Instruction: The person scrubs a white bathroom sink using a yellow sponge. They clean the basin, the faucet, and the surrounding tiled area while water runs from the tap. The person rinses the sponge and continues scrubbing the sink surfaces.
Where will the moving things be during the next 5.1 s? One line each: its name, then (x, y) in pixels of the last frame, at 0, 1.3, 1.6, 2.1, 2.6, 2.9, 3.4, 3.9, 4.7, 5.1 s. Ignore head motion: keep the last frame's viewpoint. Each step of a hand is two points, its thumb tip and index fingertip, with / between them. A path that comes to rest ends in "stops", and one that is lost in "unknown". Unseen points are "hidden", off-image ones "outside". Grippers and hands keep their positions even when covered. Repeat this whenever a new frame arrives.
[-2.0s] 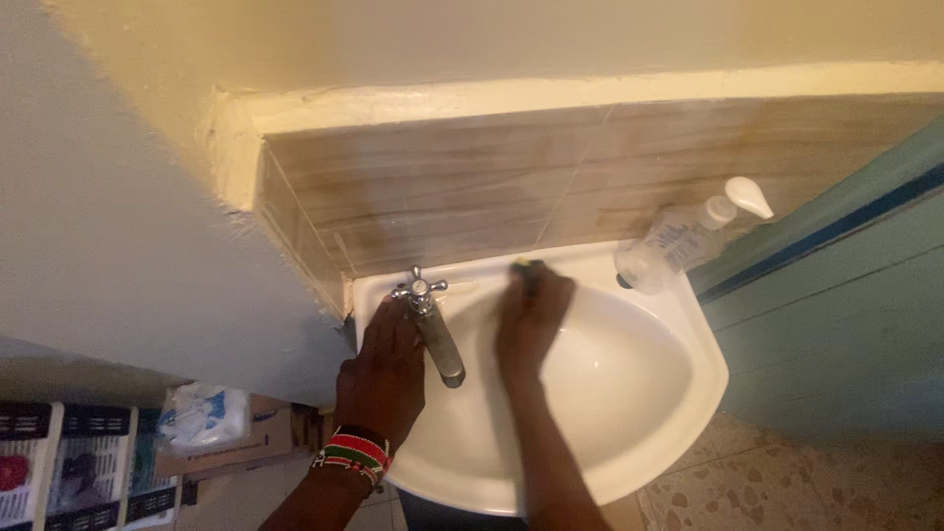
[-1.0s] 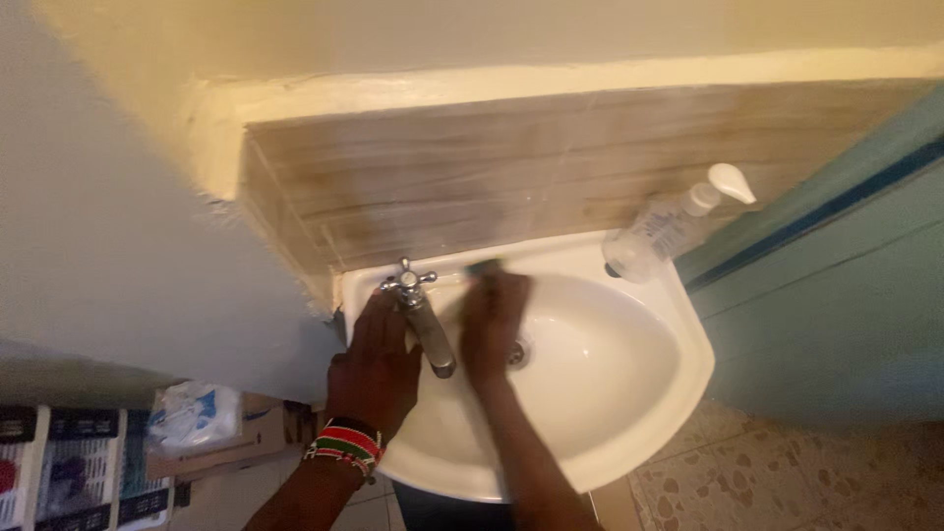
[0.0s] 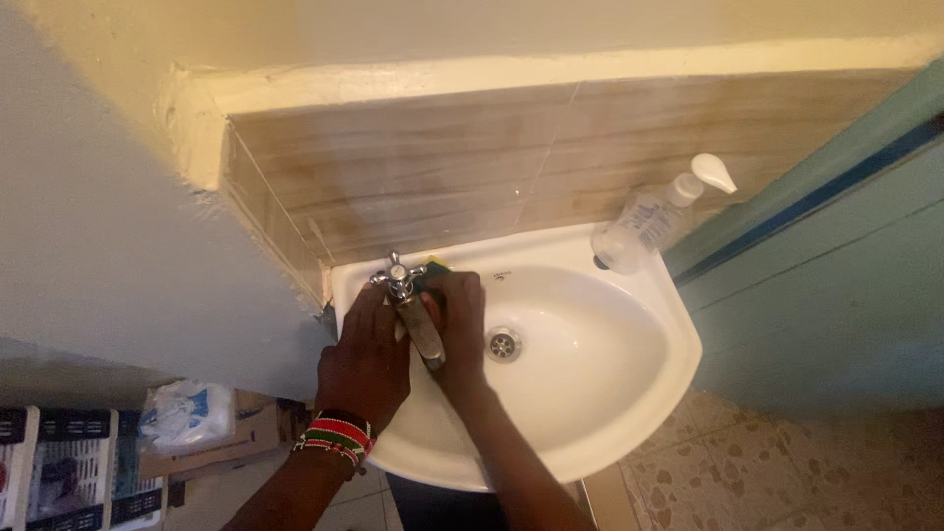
yellow and green sponge: (435, 274) (523, 325) (521, 343) (505, 327) (473, 364) (425, 420) (428, 408) (489, 320) (415, 413) (446, 281)
left hand: (408, 340)/(388, 296) (413, 344)/(389, 300) (412, 348)/(388, 299) (416, 343)/(396, 298) (413, 343)/(388, 301) (410, 343)/(388, 297) (409, 345)/(389, 301) (410, 342)/(386, 303) (402, 340)/(404, 305) (387, 341)/(391, 296)
right hand: (426, 297)/(429, 285) (520, 346)/(519, 320) (529, 359)/(520, 341) (509, 338)/(505, 326) (421, 365)/(418, 344) (440, 439)/(452, 431) (447, 425)/(450, 414) (483, 341)/(484, 326) (403, 371)/(398, 347) (433, 292)/(445, 280)

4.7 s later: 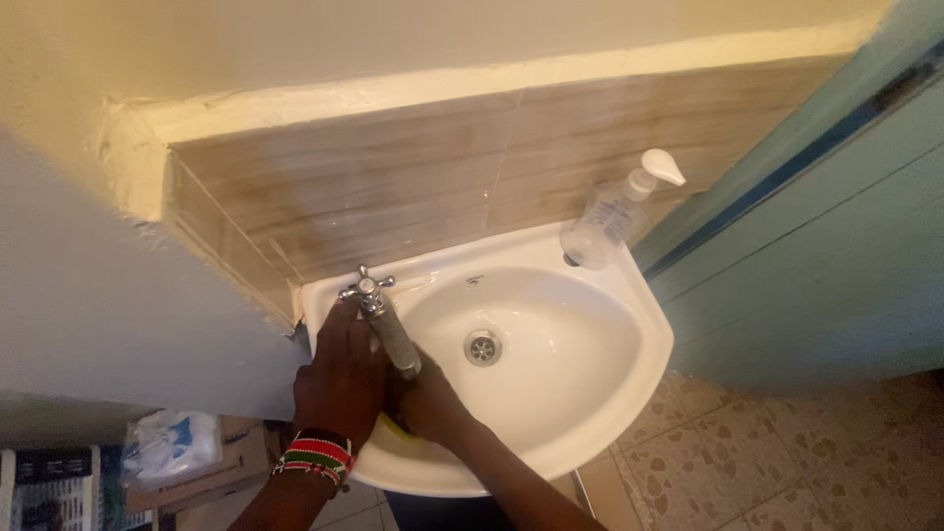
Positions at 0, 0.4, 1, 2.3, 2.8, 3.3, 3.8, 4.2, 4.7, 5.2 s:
yellow and green sponge: (395, 422) (417, 289) (408, 292) (453, 266) (472, 261) (409, 313) (407, 307) (406, 300) (398, 303) (430, 317)
left hand: (377, 351)/(376, 317) (362, 353)/(363, 309) (357, 353)/(363, 313) (384, 353)/(366, 322) (386, 354)/(367, 314) (387, 352)/(367, 301) (392, 353)/(363, 306) (387, 359)/(361, 305) (385, 345)/(365, 302) (390, 352)/(364, 313)
right hand: (381, 382)/(374, 359) (404, 301)/(416, 289) (407, 308)/(406, 299) (446, 272)/(449, 268) (467, 274)/(470, 266) (394, 341)/(401, 328) (403, 323)/(405, 308) (408, 302)/(413, 289) (402, 296)/(402, 288) (431, 289)/(429, 277)

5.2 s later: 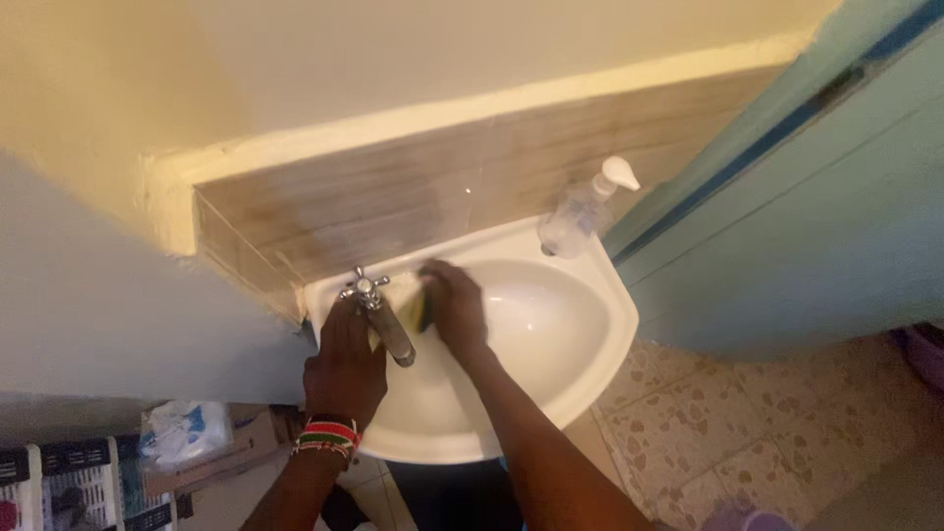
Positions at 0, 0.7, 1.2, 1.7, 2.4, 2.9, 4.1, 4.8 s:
yellow and green sponge: (422, 307) (406, 312) (418, 279) (403, 299) (463, 280) (392, 338) (382, 370) (378, 355)
left hand: (386, 341)/(360, 306) (386, 340)/(365, 315) (386, 341)/(363, 311) (384, 344)/(361, 307) (384, 343)/(362, 302) (393, 363)/(361, 293) (362, 347)/(364, 307) (369, 351)/(368, 323)
right hand: (421, 281)/(419, 270) (406, 284)/(407, 278) (419, 282)/(418, 274) (407, 294)/(406, 282) (475, 263)/(477, 256) (389, 341)/(387, 320) (387, 339)/(385, 328) (376, 351)/(374, 330)

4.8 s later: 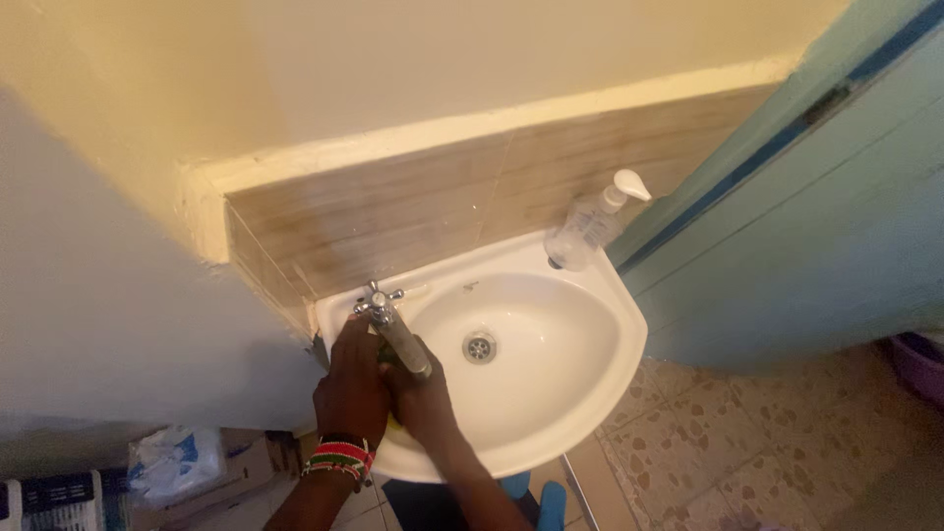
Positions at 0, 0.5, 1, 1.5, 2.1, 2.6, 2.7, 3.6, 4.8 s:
yellow and green sponge: (389, 369) (387, 367) (383, 355) (383, 346) (402, 433) (418, 420) (401, 410) (394, 357) (407, 332)
left hand: (380, 365)/(379, 337) (378, 365)/(367, 316) (382, 360)/(379, 327) (385, 354)/(374, 321) (392, 367)/(374, 334) (389, 364)/(382, 340) (388, 364)/(383, 339) (396, 363)/(379, 330) (386, 366)/(379, 329)
right hand: (387, 364)/(386, 344) (387, 367)/(384, 344) (383, 359)/(384, 341) (389, 363)/(391, 343) (405, 470)/(413, 457) (424, 434)/(418, 421) (404, 424)/(405, 409) (400, 353)/(396, 329) (402, 337)/(406, 323)

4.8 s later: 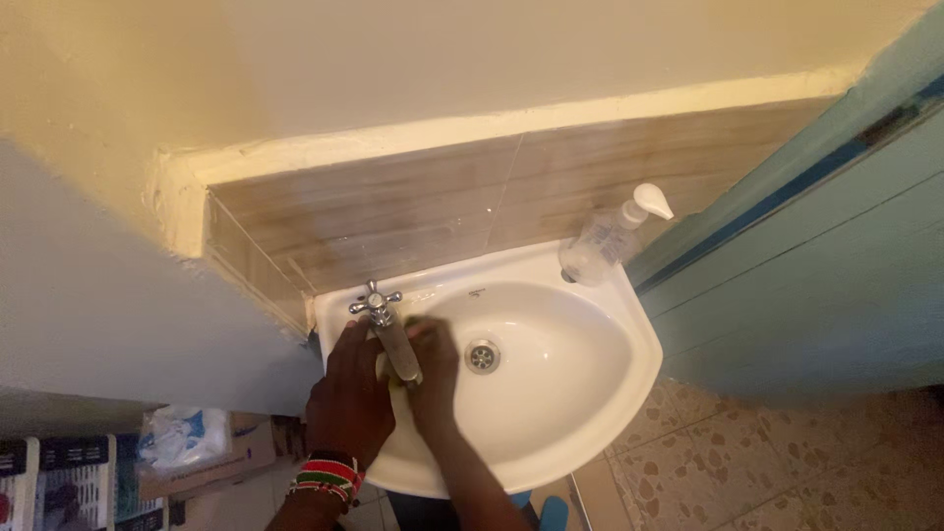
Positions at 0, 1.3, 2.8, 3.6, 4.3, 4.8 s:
yellow and green sponge: (409, 342) (392, 376) (389, 374) (511, 305) (387, 385) (392, 362)
left hand: (384, 377)/(379, 338) (383, 381)/(375, 338) (381, 383)/(381, 340) (371, 383)/(381, 341) (380, 383)/(382, 336) (364, 387)/(379, 339)
right hand: (403, 347)/(409, 333) (398, 352)/(405, 339) (402, 349)/(403, 347) (539, 290)/(540, 296) (398, 357)/(395, 352) (413, 319)/(415, 316)

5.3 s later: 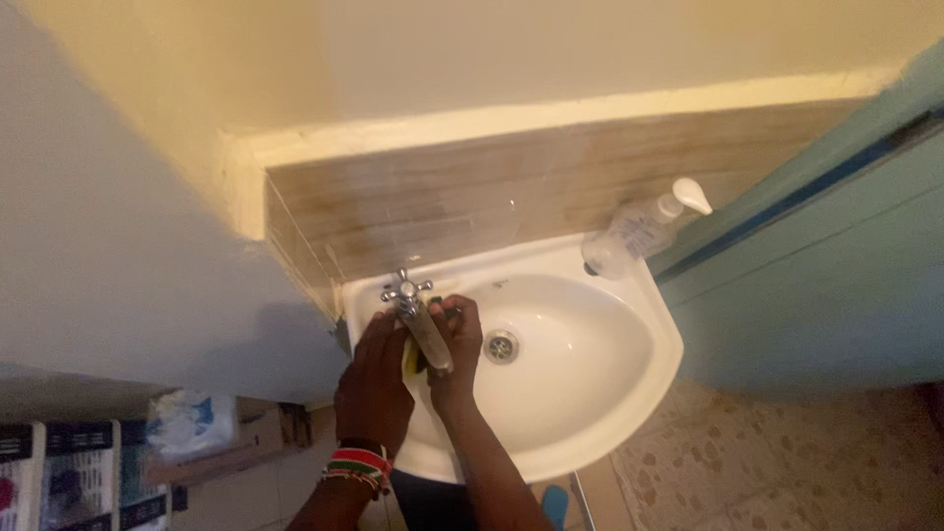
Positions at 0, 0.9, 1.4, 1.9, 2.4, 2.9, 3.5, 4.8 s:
yellow and green sponge: (416, 351) (414, 360) (418, 360) (537, 291) (456, 290) (410, 360) (423, 365) (453, 356)
left hand: (386, 373)/(401, 323) (396, 363)/(406, 326) (390, 372)/(405, 329) (387, 365)/(403, 329) (392, 367)/(406, 328) (403, 363)/(406, 327) (391, 375)/(409, 327) (385, 376)/(405, 324)
right hand: (437, 313)/(440, 307) (435, 341)/(433, 324) (426, 326)/(431, 314) (554, 282)/(559, 284) (428, 328)/(433, 309) (416, 348)/(421, 329) (439, 341)/(442, 331) (436, 382)/(441, 360)

